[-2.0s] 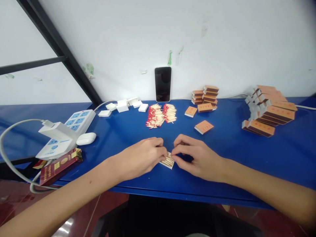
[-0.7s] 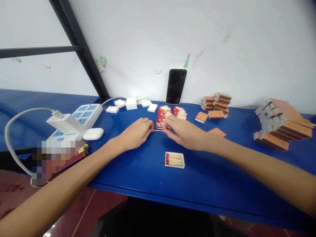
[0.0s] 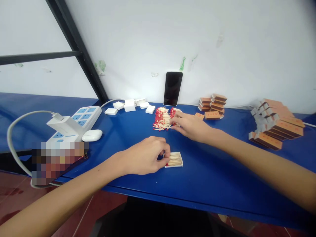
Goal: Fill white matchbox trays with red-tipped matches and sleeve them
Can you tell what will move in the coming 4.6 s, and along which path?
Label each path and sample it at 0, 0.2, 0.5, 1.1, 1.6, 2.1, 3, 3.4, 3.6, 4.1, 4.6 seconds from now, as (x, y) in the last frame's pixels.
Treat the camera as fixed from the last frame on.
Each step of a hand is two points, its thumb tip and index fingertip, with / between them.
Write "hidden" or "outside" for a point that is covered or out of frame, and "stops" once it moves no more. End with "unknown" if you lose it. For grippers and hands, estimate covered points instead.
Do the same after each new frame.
small bunch of red-tipped matches: hidden hidden hidden (174, 144) (178, 146) (186, 148) hidden hidden hidden hidden hidden
left hand: (166, 160)/(166, 164) (167, 145)/(165, 148) (158, 119)/(154, 128) (161, 132)/(160, 131) (157, 134)/(155, 138) (168, 155)/(165, 156) (167, 130)/(164, 129) (164, 128)/(162, 130) (162, 138)/(163, 139) (167, 145)/(167, 146) (161, 132)/(160, 134)
right hand: (174, 126)/(173, 127) (170, 126)/(170, 127) (170, 130)/(170, 130) (181, 141)/(182, 143) (182, 146)/(186, 147) (190, 150)/(193, 153) (174, 129)/(172, 130) (174, 148)/(177, 151) (179, 150)/(181, 154) (180, 129)/(181, 130) (176, 132)/(178, 135)

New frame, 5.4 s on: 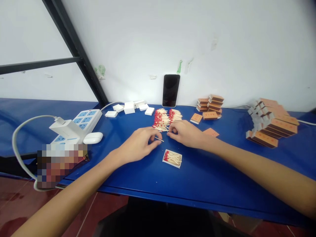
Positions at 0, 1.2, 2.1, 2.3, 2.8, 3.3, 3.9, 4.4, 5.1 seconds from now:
left hand: (162, 143)/(162, 143) (154, 135)/(157, 134) (153, 135)/(158, 132) (164, 134)/(169, 135) (158, 131)/(158, 132) (155, 131)/(154, 133) (150, 134)/(149, 138) (155, 140)/(152, 143) (168, 152)/(165, 156)
right hand: (170, 133)/(172, 136) (167, 143)/(170, 146) (169, 135)/(168, 134) (167, 130)/(167, 132) (173, 145)/(176, 146) (173, 130)/(175, 133) (160, 129)/(162, 132) (172, 138)/(174, 141) (181, 160)/(186, 162)

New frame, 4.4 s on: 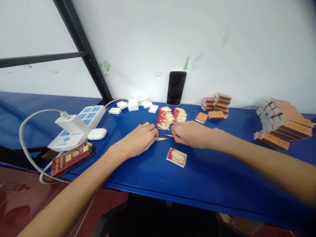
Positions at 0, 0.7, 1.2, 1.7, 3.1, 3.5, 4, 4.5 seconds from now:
white matchbox tray with matches: (177, 157) (176, 157) (176, 159) (180, 165) (181, 162) (181, 164) (182, 166) (184, 168)
orange matchbox sleeve: (218, 133) (218, 133) (218, 133) (218, 133) (210, 157) (200, 163) (202, 164) (205, 171)
left hand: (158, 138)/(155, 141) (172, 150)/(169, 154) (174, 163)/(179, 154) (176, 171)/(180, 162) (177, 171)/(181, 163) (178, 172)/(184, 165) (170, 172)/(184, 166) (171, 170)/(185, 162)
right hand: (176, 136)/(178, 139) (186, 158)/(191, 161) (183, 162)/(180, 163) (188, 165)/(187, 164) (214, 164)/(201, 153) (202, 171)/(192, 155) (205, 174)/(197, 161) (205, 184)/(199, 167)

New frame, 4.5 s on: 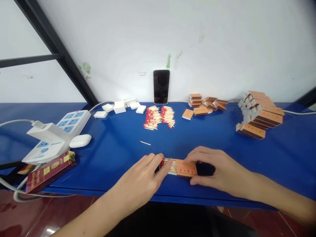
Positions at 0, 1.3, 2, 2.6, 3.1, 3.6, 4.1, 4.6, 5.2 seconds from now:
orange matchbox sleeve: (187, 169) (258, 129) hidden hidden hidden hidden hidden hidden hidden
orange matchbox sleeve: (188, 115) (188, 115) (198, 131) stops
empty white matchbox tray: (141, 109) (141, 109) (137, 112) (155, 161) stops
left hand: (156, 171)/(171, 161) (137, 110)/(139, 107) (137, 115)/(144, 110) (154, 158)/(166, 154) (146, 138)/(147, 137) (149, 130)/(149, 129) (148, 129)/(148, 129) (147, 129)/(148, 131) (144, 135)/(145, 138)
right hand: (189, 181)/(184, 164) (251, 133)/(253, 125) (199, 137)/(191, 132) (166, 115)/(165, 114) (161, 97)/(168, 100) (159, 97)/(168, 98) (160, 96)/(168, 96) (166, 100)/(170, 102) (155, 135)/(154, 133)

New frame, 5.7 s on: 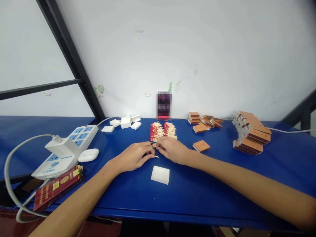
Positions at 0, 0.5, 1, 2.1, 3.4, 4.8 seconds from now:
left hand: (154, 154)/(153, 157) (153, 156)/(152, 157) (158, 158)/(158, 159) (151, 147)/(152, 149) (148, 145)/(155, 141) (147, 145)/(152, 139)
right hand: (158, 147)/(159, 150) (161, 148)/(160, 151) (170, 153)/(170, 155) (160, 148)/(159, 149) (159, 142)/(160, 146) (162, 142)/(162, 144)

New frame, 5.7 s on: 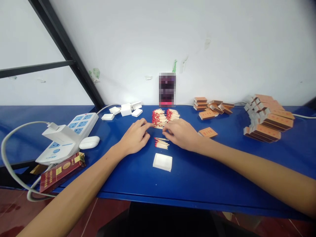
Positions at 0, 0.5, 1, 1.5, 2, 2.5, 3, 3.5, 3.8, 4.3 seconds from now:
left hand: (148, 134)/(156, 129) (147, 134)/(155, 128) (148, 134)/(156, 127) (148, 135)/(156, 131) (151, 134)/(159, 128) (152, 136)/(161, 129) (152, 136)/(160, 137) (151, 133)/(157, 128) stops
right hand: (165, 133)/(165, 135) (162, 127)/(164, 131) (164, 129)/(165, 133) (163, 129)/(164, 133) (168, 127)/(168, 130) (165, 127)/(166, 129) (164, 136)/(165, 138) (165, 127)/(165, 129) (165, 127)/(163, 128) (166, 130)/(166, 133)

